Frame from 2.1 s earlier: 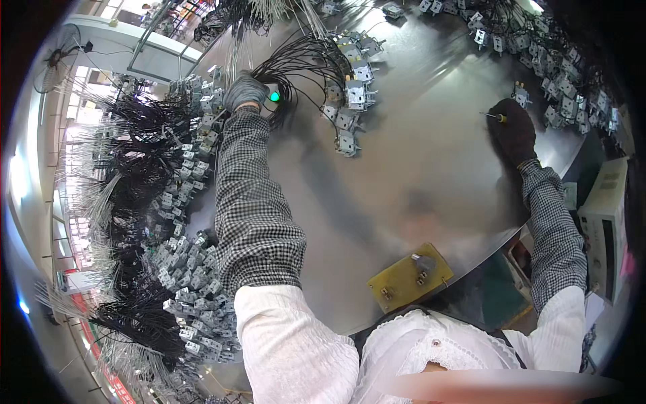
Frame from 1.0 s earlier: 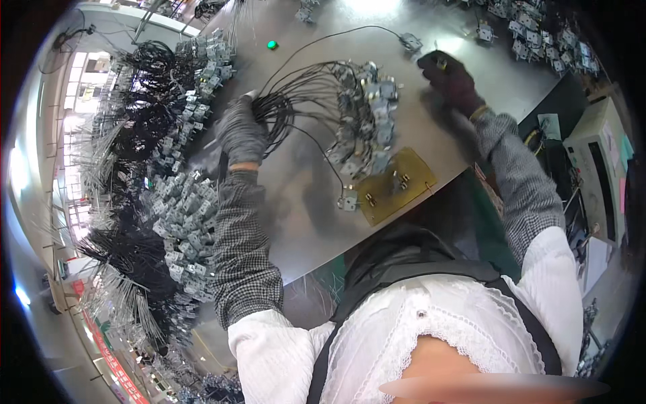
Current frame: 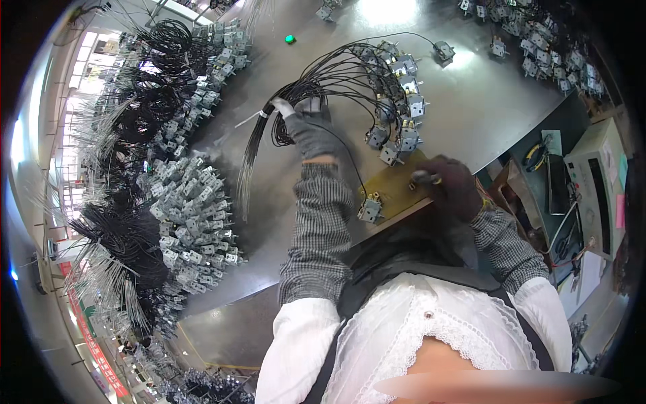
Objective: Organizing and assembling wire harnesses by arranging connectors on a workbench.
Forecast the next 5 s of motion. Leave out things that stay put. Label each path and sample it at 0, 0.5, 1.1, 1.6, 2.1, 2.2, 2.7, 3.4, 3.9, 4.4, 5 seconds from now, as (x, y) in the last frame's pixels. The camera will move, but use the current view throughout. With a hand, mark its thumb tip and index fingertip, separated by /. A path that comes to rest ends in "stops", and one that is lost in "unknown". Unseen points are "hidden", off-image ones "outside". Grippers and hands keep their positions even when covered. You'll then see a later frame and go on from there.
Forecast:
bundle of black wires with metal connectors: (338, 91) (312, 33) (295, 67) (288, 64) (181, 94) (157, 116) (208, 196) (308, 148) (305, 148) (307, 144) (296, 134)
small yellow-handled screwdriver: (428, 178) (464, 138) (426, 98) (354, 99) (426, 129) (427, 140) (416, 171) (370, 111) (325, 59) (327, 61) hidden
left hand: (269, 105)/(300, 96) (256, 11)/outside (234, 27)/(249, 21) (254, 36)/(266, 26) (72, 166)/(101, 154) (122, 177)/(144, 153) (138, 178)/(153, 176) (350, 136)/(333, 132) (352, 148)/(334, 143) (357, 134)/(342, 131) (335, 140)/(328, 135)
right hand: (425, 181)/(422, 164) (451, 135)/(455, 127) (416, 100)/(418, 78) (350, 108)/(351, 95) (405, 137)/(397, 129) (411, 147)/(403, 139) (403, 179)/(398, 176) (363, 138)/(355, 115) (323, 94)/(318, 84) (315, 70)/(319, 65) (339, 158)/(330, 147)

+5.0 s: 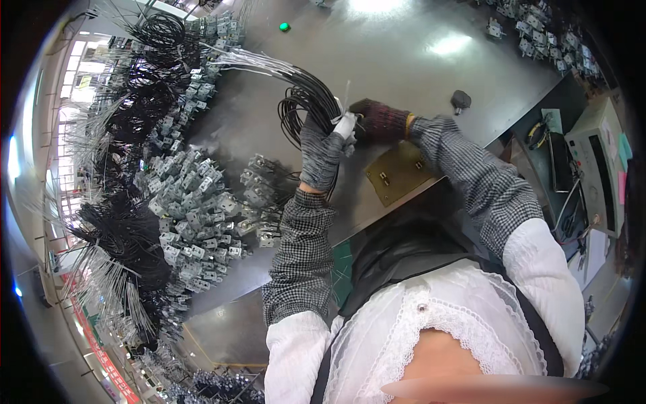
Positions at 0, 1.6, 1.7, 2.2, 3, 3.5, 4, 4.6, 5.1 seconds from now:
bundle of black wires with metal connectors: (307, 111) (326, 117) (325, 119) (307, 118) (312, 112) stops
small yellow-handled screwdriver: hidden (388, 194) (400, 183) (391, 193) (419, 170) (415, 174) (414, 170) (412, 176) (401, 196)
left hand: (350, 115)/(342, 110) (340, 210)/(355, 172) (338, 211)/(352, 174) (306, 204)/(306, 180) (385, 172)/(380, 157) (403, 183)/(393, 159) (402, 181)/(395, 158) (406, 189)/(387, 156) (375, 198)/(368, 166)
right hand: (350, 137)/(340, 126) (378, 202)/(378, 166) (389, 187)/(389, 153) (384, 201)/(377, 166) (424, 182)/(419, 171) (422, 183)/(419, 169) (423, 179)/(420, 169) (421, 183)/(417, 171) (405, 204)/(397, 190)

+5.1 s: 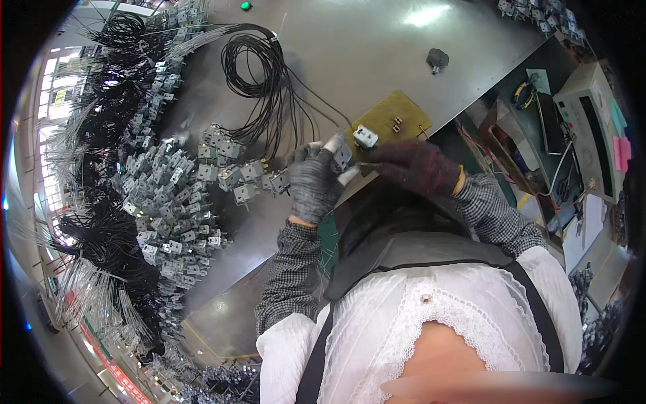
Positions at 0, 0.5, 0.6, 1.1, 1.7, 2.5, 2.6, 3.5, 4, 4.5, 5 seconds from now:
small yellow-handled screwdriver: (376, 165) (398, 118) (398, 123) (390, 135) (382, 141) (383, 135) (383, 136) (367, 166) (371, 175) (393, 120) (377, 140)
left hand: (348, 172)/(336, 138) (369, 152)/(353, 135) (370, 155)/(353, 135) (359, 152)/(347, 135) (385, 149)/(362, 132) (380, 151)/(360, 133) (379, 150)/(360, 134) (343, 169)/(324, 139) (343, 148)/(340, 130) (364, 148)/(357, 135) (379, 154)/(359, 133)
right hand: (380, 173)/(370, 160) (408, 128)/(398, 114) (405, 131)/(398, 118) (399, 141)/(392, 131) (392, 150)/(385, 138) (394, 143)/(388, 134) (394, 146)/(389, 135) (377, 173)/(368, 158) (383, 171)/(369, 158) (401, 128)/(392, 112) (387, 149)/(381, 137)

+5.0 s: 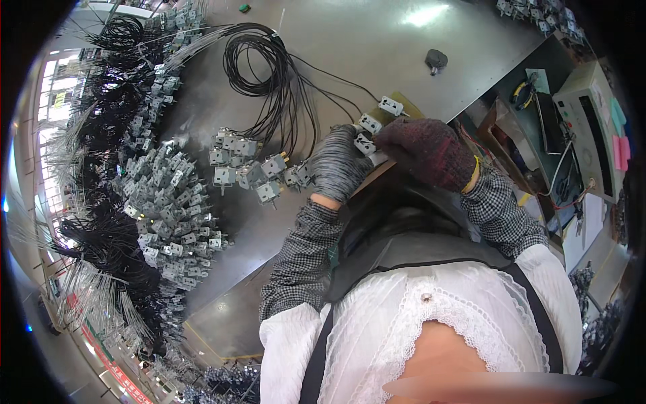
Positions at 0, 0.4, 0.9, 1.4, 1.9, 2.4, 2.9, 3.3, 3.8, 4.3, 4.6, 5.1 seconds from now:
small yellow-handled screwdriver: (378, 141) (382, 138) (383, 138) (366, 181) (389, 119) (376, 139) (380, 136) (382, 136) (357, 175) (392, 119) (385, 119) (384, 127)
left hand: (380, 155)/(360, 134) (373, 147)/(360, 130) (381, 156)/(358, 131) (324, 172)/(313, 148) (367, 147)/(354, 129) (381, 156)/(361, 137) (379, 151)/(359, 136) (380, 150)/(361, 135) (334, 166)/(316, 134) (330, 190)/(322, 152) (340, 153)/(327, 127) (371, 153)/(357, 135)
right hand: (387, 150)/(381, 139) (395, 146)/(387, 136) (391, 144)/(387, 133) (373, 184)/(362, 172) (396, 125)/(386, 109) (391, 148)/(381, 133) (394, 145)/(384, 134) (393, 144)/(385, 133) (373, 179)/(363, 167) (397, 128)/(389, 111) (389, 126)/(379, 111) (392, 136)/(382, 120)

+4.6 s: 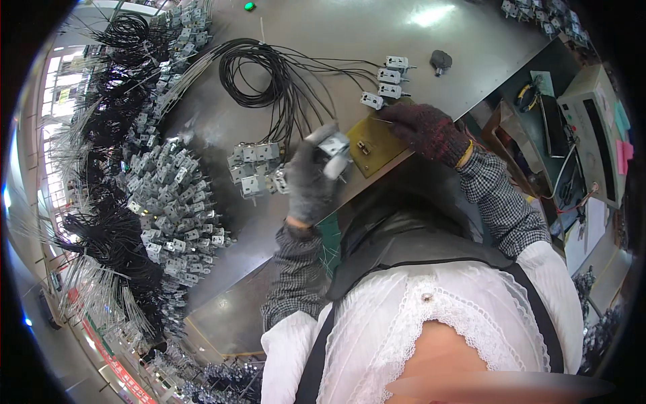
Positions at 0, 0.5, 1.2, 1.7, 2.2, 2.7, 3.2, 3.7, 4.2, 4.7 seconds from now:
small yellow-handled screwdriver: (388, 121) (386, 128) (382, 140) (388, 139) (390, 127) (383, 128) (384, 142) stops
left hand: (342, 155)/(329, 128) (373, 155)/(359, 137) (383, 155)/(365, 134) (383, 172)/(353, 128) (371, 177)/(346, 137) (381, 161)/(364, 137) (385, 156)/(366, 135) stops
right hand: (391, 128)/(382, 113) (394, 138)/(384, 122) (398, 149)/(389, 138) (396, 150)/(388, 137) (395, 136)/(384, 121) (394, 137)/(379, 122) (400, 153)/(386, 140) (403, 149)/(388, 136) (396, 152)/(387, 141) (396, 152)/(388, 140)

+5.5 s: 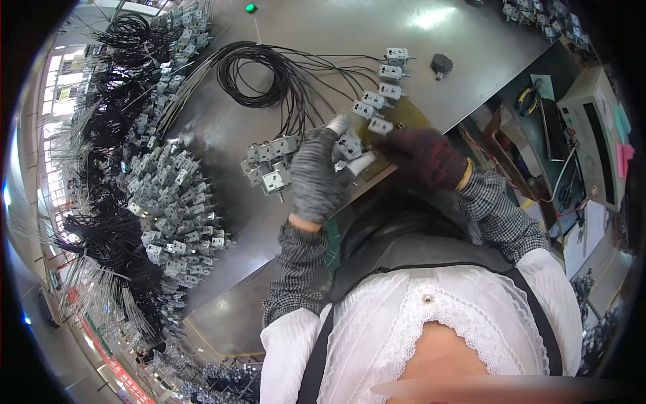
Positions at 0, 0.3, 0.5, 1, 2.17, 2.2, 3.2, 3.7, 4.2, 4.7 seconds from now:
small yellow-handled screwdriver: (384, 145) (397, 121) (388, 134) (382, 141) (373, 160) (370, 165) (389, 124) (384, 142) (388, 141) (368, 173)
left hand: (364, 157)/(344, 119) (371, 153)/(358, 135) (373, 156)/(359, 137) (388, 159)/(366, 134) (300, 187)/(277, 152) (297, 189)/(276, 156) (372, 160)/(361, 137) (384, 159)/(366, 135) (381, 156)/(366, 135) (307, 146)/(295, 120)
right hand: (389, 159)/(376, 142) (401, 128)/(390, 112) (396, 139)/(387, 125) (391, 151)/(383, 139) (386, 166)/(376, 153) (382, 170)/(371, 158) (394, 133)/(385, 118) (398, 151)/(390, 139) (397, 149)/(389, 138) (379, 177)/(369, 168)

